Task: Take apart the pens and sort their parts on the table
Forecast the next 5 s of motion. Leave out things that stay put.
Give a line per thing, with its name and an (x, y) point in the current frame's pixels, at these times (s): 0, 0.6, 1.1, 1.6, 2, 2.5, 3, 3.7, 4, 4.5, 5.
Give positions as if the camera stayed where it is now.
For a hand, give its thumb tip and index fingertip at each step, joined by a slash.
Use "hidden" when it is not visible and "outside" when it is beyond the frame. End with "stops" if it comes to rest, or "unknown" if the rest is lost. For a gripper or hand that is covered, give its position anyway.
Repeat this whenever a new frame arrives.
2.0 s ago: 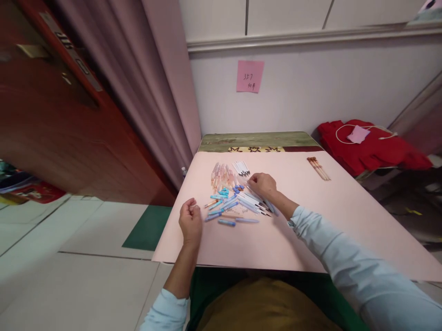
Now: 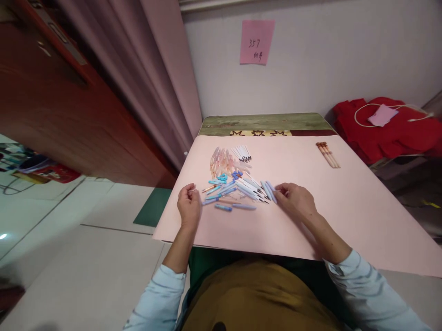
peach pen barrel: (229, 200) (224, 202) (277, 190) (282, 192) hidden hidden hidden (285, 197) stops
peach pen grip with brown tip: (208, 190) (208, 190) (208, 190) (210, 187) (212, 190) (227, 207) (221, 208) stops
left hand: (195, 192)/(193, 186) (194, 192)/(193, 186) (201, 191)/(201, 188) (205, 190)/(206, 191) (215, 194)/(215, 193) (228, 210)/(230, 205) (223, 210)/(223, 208) (221, 208)/(223, 206) (226, 210)/(225, 207) (227, 210)/(226, 206) (224, 210)/(224, 211)
right hand: (279, 191)/(277, 191) (228, 201)/(230, 203) (280, 191)/(280, 191) (291, 194)/(289, 193) (271, 185)/(268, 185) (258, 192)/(255, 193) (261, 200)/(258, 199) (240, 192)/(241, 195) (239, 193)/(239, 194) (238, 205)/(238, 201) (231, 211)/(231, 210)

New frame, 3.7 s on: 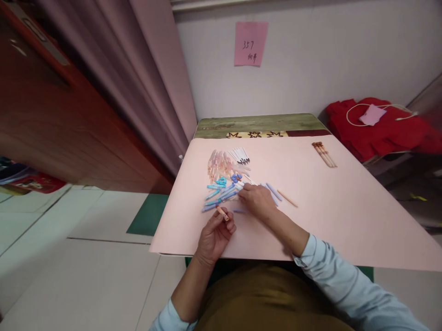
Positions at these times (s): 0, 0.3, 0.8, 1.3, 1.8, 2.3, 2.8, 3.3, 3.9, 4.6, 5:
right hand: (241, 196)/(242, 199) (240, 197)/(240, 198) (242, 211)/(241, 207) (235, 218)/(235, 217) (257, 196)/(256, 195) (244, 202)/(244, 204) (246, 202)/(248, 204) (238, 200)/(240, 202) (237, 219)/(240, 222) (228, 218)/(237, 222) (225, 220)/(230, 232)

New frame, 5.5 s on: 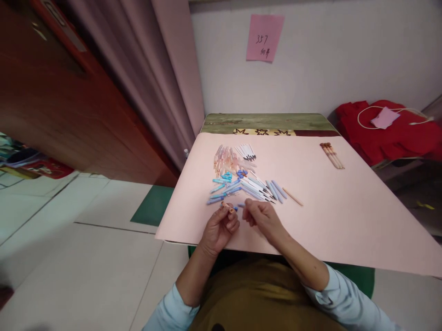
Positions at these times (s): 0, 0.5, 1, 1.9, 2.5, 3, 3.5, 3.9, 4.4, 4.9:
peach pen barrel: (293, 197) (293, 197) (293, 197) (293, 197) (293, 197) (293, 197) (293, 197) (293, 197) (290, 196) (303, 193)
peach pen grip with brown tip: (228, 206) (222, 204) (224, 204) (242, 202) (250, 208) (257, 209) (258, 211) (248, 213) (229, 203) (223, 198)
left hand: (229, 207)/(231, 210) (223, 203)/(222, 202) (226, 204)/(227, 203) (247, 202)/(245, 203) (258, 208)/(254, 211) (262, 210)/(259, 213) (265, 213)/(261, 216) (251, 214)/(249, 216) (232, 204)/(231, 205) (224, 198)/(223, 198)
right hand: (245, 199)/(244, 219) (277, 198)/(274, 198) (265, 201)/(262, 202) (262, 205)/(259, 207) (267, 214)/(261, 212) (267, 214)/(267, 214) (274, 220)/(272, 220) (286, 205)/(283, 206) (295, 199)/(296, 197) (304, 199)/(304, 195)

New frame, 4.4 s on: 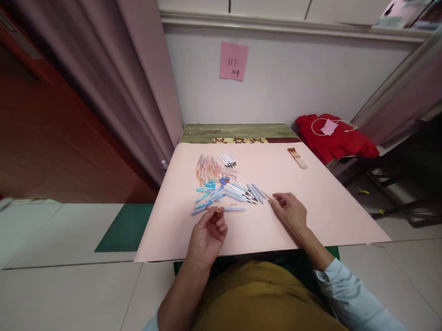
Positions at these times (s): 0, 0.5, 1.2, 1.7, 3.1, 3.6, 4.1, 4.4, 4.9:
peach pen barrel: (269, 197) (279, 192) (263, 202) (266, 190) (261, 189) (257, 190) (258, 185) (264, 189) (261, 189)
peach pen grip with brown tip: (215, 210) (209, 206) (224, 200) (232, 187) (230, 179) (237, 181) (231, 181) (234, 183) (237, 184)
left hand: (219, 210)/(218, 211) (211, 205)/(210, 205) (225, 201)/(227, 199) (234, 188)/(234, 187) (231, 180)/(231, 178) (240, 183)/(240, 182) (232, 183)/(234, 181) (234, 183)/(235, 183) (242, 184)/(241, 184)
right hand: (273, 199)/(274, 197) (280, 197)/(280, 194) (265, 204)/(264, 205) (258, 191)/(261, 201) (260, 191)/(261, 196) (256, 192)/(255, 197) (260, 188)/(256, 191) (261, 191)/(258, 192) (261, 193)/(258, 190)

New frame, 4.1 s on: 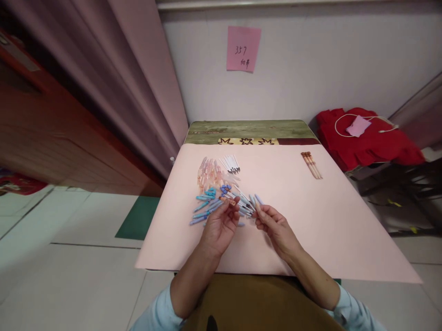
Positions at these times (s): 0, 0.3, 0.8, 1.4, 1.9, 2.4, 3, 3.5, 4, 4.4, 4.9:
peach pen barrel: (258, 209) (264, 216) (260, 215) (259, 216) (258, 217) (256, 218) (254, 221) (262, 229) (261, 238) (263, 243) (261, 248)
peach pen grip with brown tip: (229, 200) (231, 202) (234, 205) (234, 205) (234, 205) (234, 207) (233, 210) (239, 216) (243, 224) (246, 229) (245, 231)
left hand: (230, 202)/(231, 200) (232, 202)/(233, 202) (240, 206)/(239, 205) (239, 204)/(238, 205) (240, 204)/(237, 206) (238, 205)/(236, 205) (238, 208)/(237, 210) (245, 217)/(247, 217) (252, 227)/(253, 228) (255, 232)/(255, 234) (255, 238)/(256, 239)
right hand: (260, 212)/(256, 212) (260, 217)/(258, 214) (260, 220)/(257, 214) (255, 216)/(256, 216) (253, 217)/(254, 217) (255, 219)/(256, 223) (258, 223)/(258, 228) (261, 232)/(261, 230) (262, 242)/(260, 247) (268, 244)/(268, 259) (262, 253)/(263, 261)

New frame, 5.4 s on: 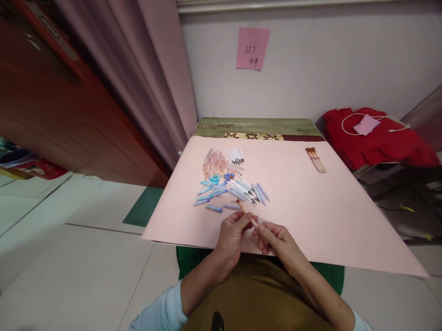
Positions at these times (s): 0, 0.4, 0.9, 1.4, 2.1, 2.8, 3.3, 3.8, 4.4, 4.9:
peach pen barrel: (256, 225) (253, 223) (278, 200) (277, 202) (271, 202) (267, 206) (268, 208) (268, 207) (270, 210) (275, 202)
peach pen grip with brown tip: (243, 208) (238, 208) (268, 185) (266, 187) (259, 190) (252, 196) (252, 198) (254, 199) (255, 200) (260, 186)
translucent pen cap: hidden hidden hidden hidden (240, 183) (243, 189) (244, 193) (248, 194) (250, 197) (255, 182)
left hand: (252, 214)/(251, 217) (249, 212)/(247, 214) (222, 181)/(223, 182) (231, 176)/(228, 177) (241, 180)/(237, 180) (239, 187)/(238, 186) (245, 190)/(240, 187) (247, 189)/(241, 189) (244, 191)/(242, 191) (240, 188)/(234, 182)
right hand: (258, 226)/(254, 237) (251, 226)/(250, 227) (279, 203)/(277, 201) (278, 204)/(277, 203) (276, 206)/(272, 203) (271, 212)/(269, 208) (271, 212)/(268, 208) (270, 210)/(268, 204) (269, 210)/(267, 208) (279, 202)/(277, 201)

